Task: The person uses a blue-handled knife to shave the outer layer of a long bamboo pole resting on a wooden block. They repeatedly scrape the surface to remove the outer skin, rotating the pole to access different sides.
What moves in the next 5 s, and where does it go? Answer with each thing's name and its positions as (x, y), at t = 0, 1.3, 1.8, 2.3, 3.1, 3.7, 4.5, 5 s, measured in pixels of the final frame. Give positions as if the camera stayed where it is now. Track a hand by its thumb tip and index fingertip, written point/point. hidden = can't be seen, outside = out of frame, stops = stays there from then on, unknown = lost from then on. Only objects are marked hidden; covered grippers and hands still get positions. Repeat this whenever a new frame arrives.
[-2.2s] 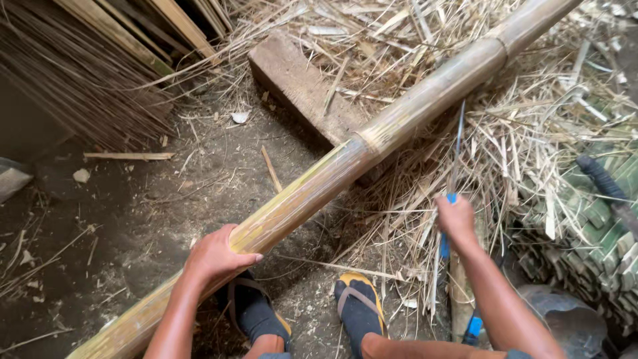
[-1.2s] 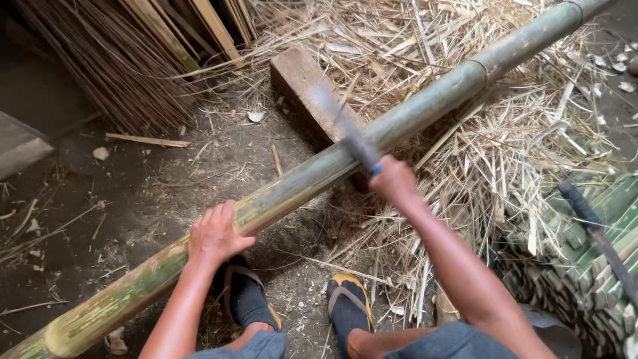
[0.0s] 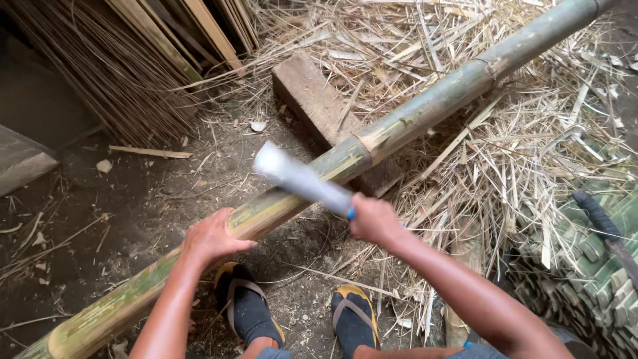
long bamboo pole: (317, 177) (335, 185) (335, 189) (332, 189) (340, 188) (347, 199) (354, 189) (353, 193)
blue-handled knife: (309, 184) (345, 161) (371, 152) (391, 141) (319, 230) (339, 195) (410, 142) (400, 151)
left hand: (253, 249)/(232, 214) (261, 266)/(241, 228) (260, 264)/(245, 231) (257, 264)/(242, 232) (256, 254)/(247, 228) (268, 281)/(249, 232) (265, 274)/(244, 233) (265, 280)/(242, 238)
right hand: (363, 220)/(362, 214) (389, 200)/(392, 197) (400, 196)/(403, 197) (410, 185)/(414, 183) (372, 235)/(368, 227) (380, 241)/(381, 234) (411, 195)/(413, 197) (415, 200)/(418, 201)

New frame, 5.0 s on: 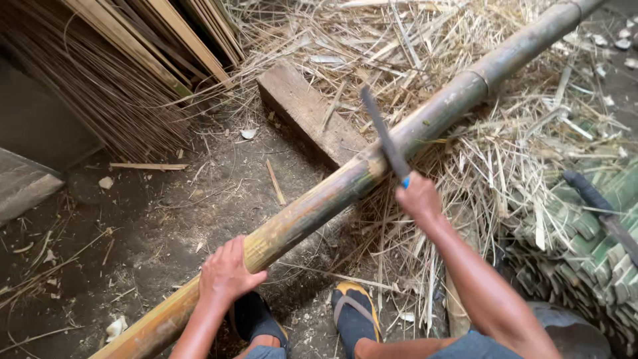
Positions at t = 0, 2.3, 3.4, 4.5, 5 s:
long bamboo pole: (344, 185) (234, 224) (311, 206) (325, 188) (318, 200)
blue-handled knife: (387, 143) (441, 140) (318, 176) (312, 221) (350, 174)
left hand: (264, 273)/(240, 235) (162, 286)/(153, 253) (263, 283)/(247, 249) (262, 265)/(237, 229) (261, 265)/(235, 229)
right hand: (404, 188)/(408, 189) (448, 183)/(460, 181) (364, 213)/(365, 203) (368, 218)/(366, 211) (392, 192)/(397, 185)

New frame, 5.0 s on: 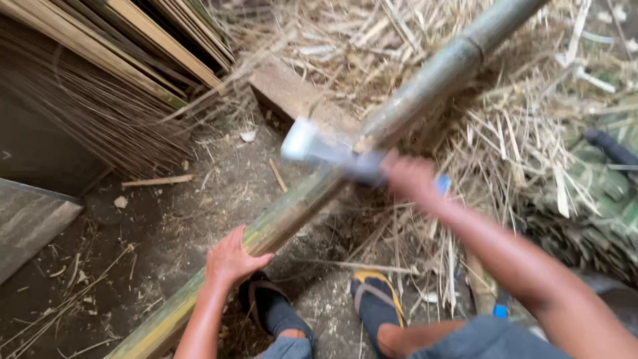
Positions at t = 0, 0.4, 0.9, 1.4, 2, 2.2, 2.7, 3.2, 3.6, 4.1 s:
long bamboo pole: (319, 189) (331, 172) (327, 176) (320, 184) (327, 176) (313, 190) (317, 183) (324, 179) (325, 178) (330, 173)
blue-handled knife: (349, 160) (346, 191) (468, 65) (357, 133) (318, 179) (332, 157) (355, 132) (438, 68) (400, 125) (449, 94)
right hand: (393, 173)/(398, 165) (402, 181)/(400, 174) (466, 110)/(489, 104) (373, 174)/(387, 174) (348, 211)/(362, 207) (360, 193)/(374, 185) (375, 171)/(392, 167) (435, 111)/(452, 117) (436, 149)/(455, 157) (478, 119)/(495, 123)

